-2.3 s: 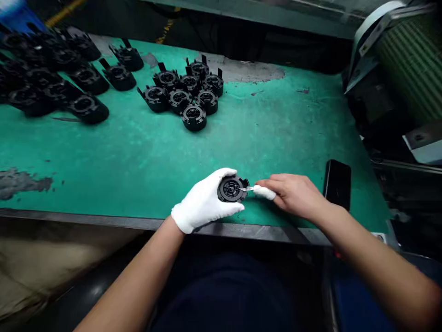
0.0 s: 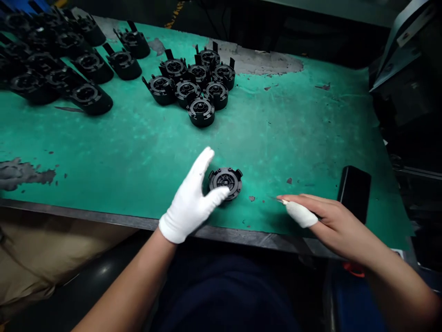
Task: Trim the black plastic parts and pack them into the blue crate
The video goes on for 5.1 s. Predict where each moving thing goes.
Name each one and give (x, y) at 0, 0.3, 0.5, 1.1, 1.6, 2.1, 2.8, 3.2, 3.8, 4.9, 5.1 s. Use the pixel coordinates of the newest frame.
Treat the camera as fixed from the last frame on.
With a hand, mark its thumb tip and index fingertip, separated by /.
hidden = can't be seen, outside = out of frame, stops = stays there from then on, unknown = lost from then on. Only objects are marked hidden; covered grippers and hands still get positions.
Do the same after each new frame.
round black plastic part: (226, 184) (233, 188) (233, 188) (233, 187) (235, 188) (236, 189) (239, 190) (234, 192) (237, 191) (228, 191) (228, 190)
silver utility knife: (285, 201) (254, 193) (253, 186) (250, 193) (251, 190) (251, 185) (255, 188) (253, 199) (252, 203) (250, 213) (243, 225)
left hand: (233, 194)/(219, 155) (243, 199)/(229, 162) (242, 199)/(228, 163) (241, 198)/(230, 166) (243, 198)/(230, 167) (245, 198)/(230, 168) (247, 198)/(231, 168) (238, 204)/(235, 169) (238, 203)/(249, 171) (244, 204)/(223, 171) (241, 201)/(224, 174)
right hand: (296, 212)/(276, 202) (271, 198)/(259, 190) (274, 193)/(257, 184) (272, 198)/(257, 188) (267, 195)/(256, 186) (266, 192)/(257, 186) (268, 197)/(258, 189) (267, 210)/(255, 203) (268, 210)/(255, 210) (258, 225)/(249, 228) (241, 233)/(236, 235)

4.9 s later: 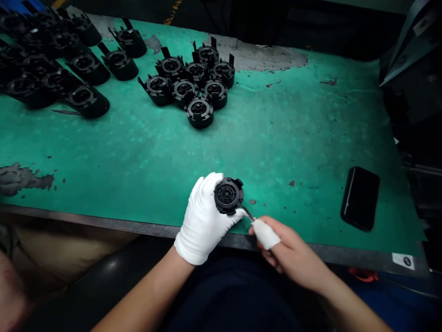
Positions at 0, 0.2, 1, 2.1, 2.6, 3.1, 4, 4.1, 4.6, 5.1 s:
round black plastic part: (228, 196) (228, 194) (230, 197) (216, 189) (221, 219) (237, 251) (243, 244) (243, 246) (235, 270) (220, 238)
silver utility knife: (251, 219) (244, 231) (277, 245) (240, 192) (253, 221) (256, 250) (246, 249) (252, 253) (255, 258) (234, 243)
left hand: (244, 209)/(223, 175) (242, 206)/(224, 177) (246, 206)/(224, 180) (232, 199)/(211, 166) (226, 200)/(216, 174) (232, 244)/(237, 229) (240, 256)/(241, 231) (240, 254)/(241, 232) (240, 294)/(225, 224) (225, 240)/(214, 217)
right hand: (259, 232)/(250, 234) (241, 240)/(237, 242) (275, 242)/(259, 263) (259, 194)/(243, 185) (239, 241)/(238, 200) (265, 260)/(249, 264) (253, 257)/(244, 268) (255, 263)/(246, 266) (246, 260)/(224, 252) (242, 250)/(236, 273)

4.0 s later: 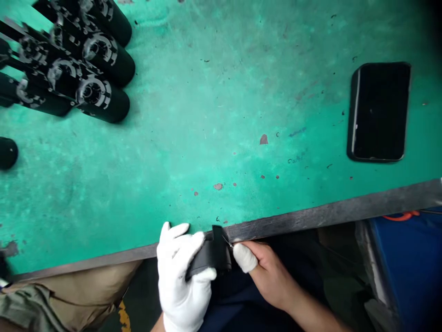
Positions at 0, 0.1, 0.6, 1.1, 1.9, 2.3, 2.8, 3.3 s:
round black plastic part: (211, 253) (211, 257) outside (181, 257) (183, 261) (183, 261) (184, 268) hidden
silver utility knife: (231, 244) (238, 244) (215, 242) (212, 242) (213, 245) (215, 249) (221, 244) (212, 241)
left hand: (210, 270)/(204, 239) (210, 267)/(204, 240) outside/(129, 276) (195, 251)/(164, 236) (200, 259)/(185, 263) (201, 260)/(187, 266) (201, 266)/(189, 282) unknown
right hand: (239, 252)/(234, 264) (241, 259)/(235, 262) (176, 314)/(165, 293) (215, 258)/(222, 277) (218, 252)/(221, 273) (218, 255)/(219, 277) (219, 254)/(221, 275) (214, 251)/(229, 273)

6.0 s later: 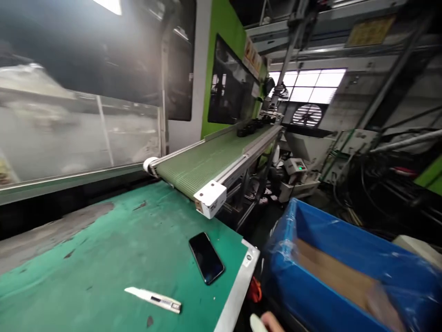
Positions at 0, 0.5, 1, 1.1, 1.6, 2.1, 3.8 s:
silver utility knife: (155, 299) (155, 299) (140, 318) (135, 325) outside outside outside
orange air blow gun: (256, 290) (320, 331) outside outside hidden hidden hidden

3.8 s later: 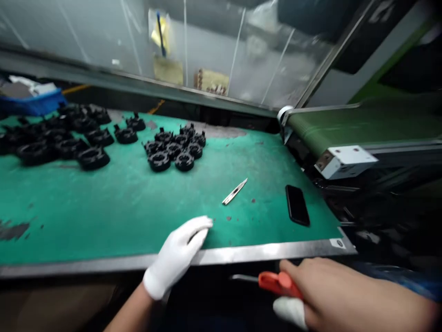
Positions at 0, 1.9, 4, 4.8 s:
orange air blow gun: (278, 283) (129, 127) (238, 192) (197, 159)
left hand: (204, 230)/(211, 224) (119, 153)/(124, 151) (144, 137)/(142, 137) (143, 141)/(136, 144)
right hand: (288, 300)/(288, 285) (129, 140)/(147, 139) (225, 188)/(235, 197) (181, 156)/(186, 163)

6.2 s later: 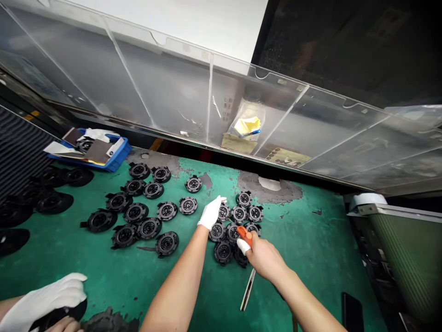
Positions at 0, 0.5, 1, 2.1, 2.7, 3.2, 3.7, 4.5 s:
orange air blow gun: (244, 236) (271, 242) (266, 258) (274, 222) (283, 304) outside outside outside
left hand: (221, 197)/(226, 199) (236, 194)/(236, 193) (234, 192)/(235, 192) (247, 182)/(249, 187) (237, 192)/(237, 192) (202, 227)/(203, 219) (228, 290)/(228, 279) outside
right hand: (246, 243)/(250, 241) (276, 252)/(276, 250) (268, 271)/(270, 273) (278, 235)/(275, 229) (287, 327)/(287, 319) outside outside unknown

